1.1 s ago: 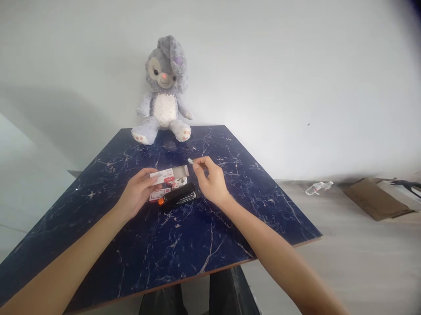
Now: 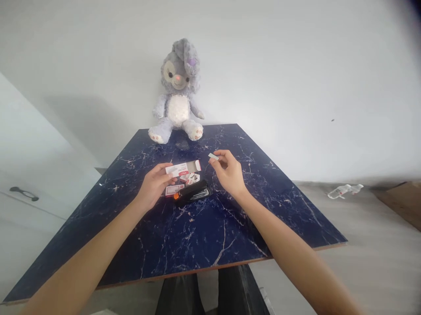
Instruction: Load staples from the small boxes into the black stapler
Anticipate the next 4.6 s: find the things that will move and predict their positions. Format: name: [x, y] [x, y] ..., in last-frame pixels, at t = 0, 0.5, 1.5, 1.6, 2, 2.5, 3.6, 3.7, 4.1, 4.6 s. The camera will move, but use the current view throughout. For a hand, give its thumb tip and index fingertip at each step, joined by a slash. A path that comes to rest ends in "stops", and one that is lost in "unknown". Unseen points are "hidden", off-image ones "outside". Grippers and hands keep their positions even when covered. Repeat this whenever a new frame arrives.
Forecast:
small white and red staple box: [181, 168] [184, 168] [190, 172] [191, 172] [190, 174] [189, 175] [217, 196] stops
silver strip of staples: [214, 157] [213, 158] [209, 166] [210, 165] hidden hidden [220, 181] [219, 179] [214, 172] [214, 170]
left hand: [174, 174]/[173, 166] [175, 175]/[174, 168] [184, 186]/[182, 168] [184, 186]/[182, 168] [182, 187]/[181, 170] [181, 183]/[180, 169] [178, 195]/[184, 190] [178, 196]/[183, 190] [174, 183]/[177, 181] [177, 187]/[181, 183]
right hand: [214, 159]/[213, 155] [213, 161]/[211, 158] [203, 167]/[201, 166] [203, 166]/[202, 166] [204, 168]/[204, 168] [205, 168]/[202, 167] [224, 181]/[220, 181] [221, 177]/[218, 180] [214, 167]/[212, 171] [214, 173]/[211, 171]

